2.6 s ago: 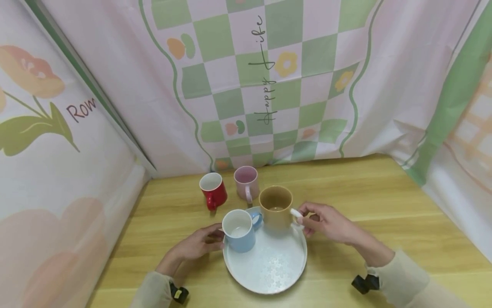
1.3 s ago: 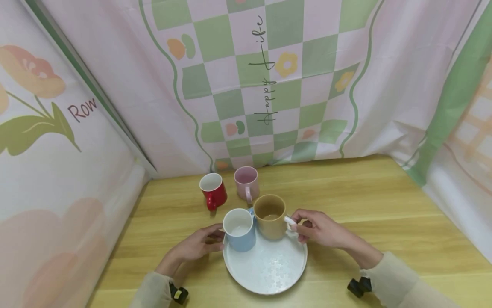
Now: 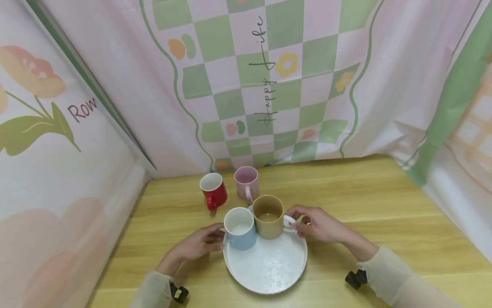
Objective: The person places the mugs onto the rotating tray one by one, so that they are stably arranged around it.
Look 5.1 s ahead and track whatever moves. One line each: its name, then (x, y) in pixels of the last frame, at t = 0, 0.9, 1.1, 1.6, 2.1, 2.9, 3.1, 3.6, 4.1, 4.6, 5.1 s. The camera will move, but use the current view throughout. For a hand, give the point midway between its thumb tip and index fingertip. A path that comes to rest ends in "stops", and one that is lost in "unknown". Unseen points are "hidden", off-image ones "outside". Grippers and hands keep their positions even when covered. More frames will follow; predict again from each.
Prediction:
right hand: (299, 222) (301, 219) (301, 218) (302, 218) (306, 222) (307, 225) (307, 226) (308, 228) stops

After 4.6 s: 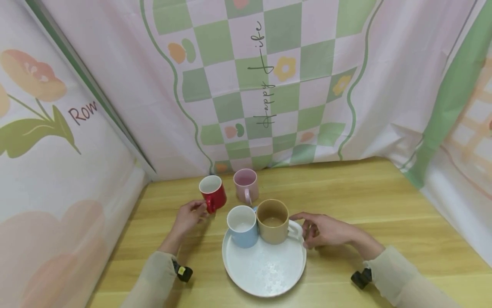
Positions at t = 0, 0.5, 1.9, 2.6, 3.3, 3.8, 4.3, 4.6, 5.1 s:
red mug with white interior: (213, 192) (213, 193) (213, 193) (212, 196) (208, 200) (206, 204) (207, 210) (206, 214) (209, 217)
left hand: (217, 203) (218, 202) (221, 201) (219, 205) (214, 212) (211, 219) (211, 227) (211, 232) (211, 238)

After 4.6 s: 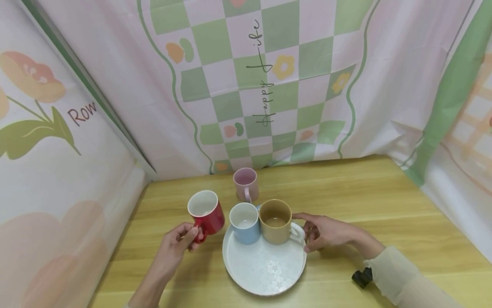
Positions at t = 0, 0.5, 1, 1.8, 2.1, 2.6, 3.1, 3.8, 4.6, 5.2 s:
red mug with white interior: (206, 213) (208, 217) (215, 222) (247, 233) (255, 238) (271, 246) (283, 251) (287, 252) stops
left hand: (210, 231) (211, 238) (217, 245) (245, 262) (255, 267) (271, 273) (280, 276) (285, 277) (286, 278) (286, 273)

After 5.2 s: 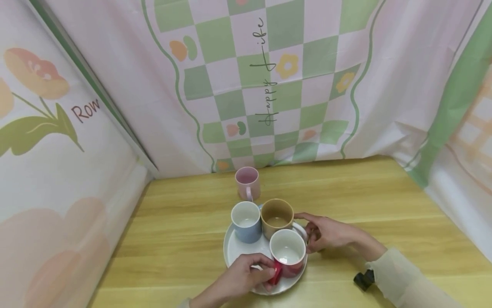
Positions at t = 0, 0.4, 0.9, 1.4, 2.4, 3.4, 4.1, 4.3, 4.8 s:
left hand: (287, 273) (290, 273) (285, 271) (271, 255) (244, 229) (234, 206) (240, 198) (242, 196) (251, 194)

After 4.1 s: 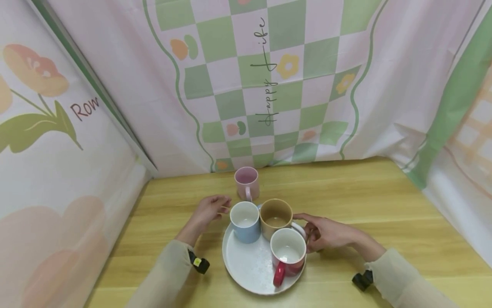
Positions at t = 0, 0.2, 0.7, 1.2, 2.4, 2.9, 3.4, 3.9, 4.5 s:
pink mug: (247, 183) (247, 183) (247, 183) (247, 183) (242, 183) (241, 184) (241, 183) (240, 184) (236, 186)
left hand: (239, 198) (242, 196) (251, 194) (257, 195) (245, 193) (243, 193) (244, 192) (244, 191) (238, 193)

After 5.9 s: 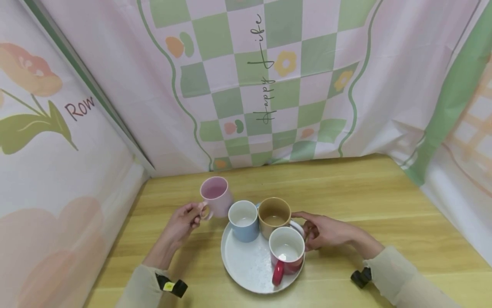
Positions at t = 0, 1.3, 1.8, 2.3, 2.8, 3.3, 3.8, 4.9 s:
pink mug: (217, 197) (209, 219) (214, 232) (233, 243) (249, 251) stops
left hand: (214, 208) (201, 234) (204, 249) (220, 259) (237, 265) (241, 265) (242, 264) (239, 254)

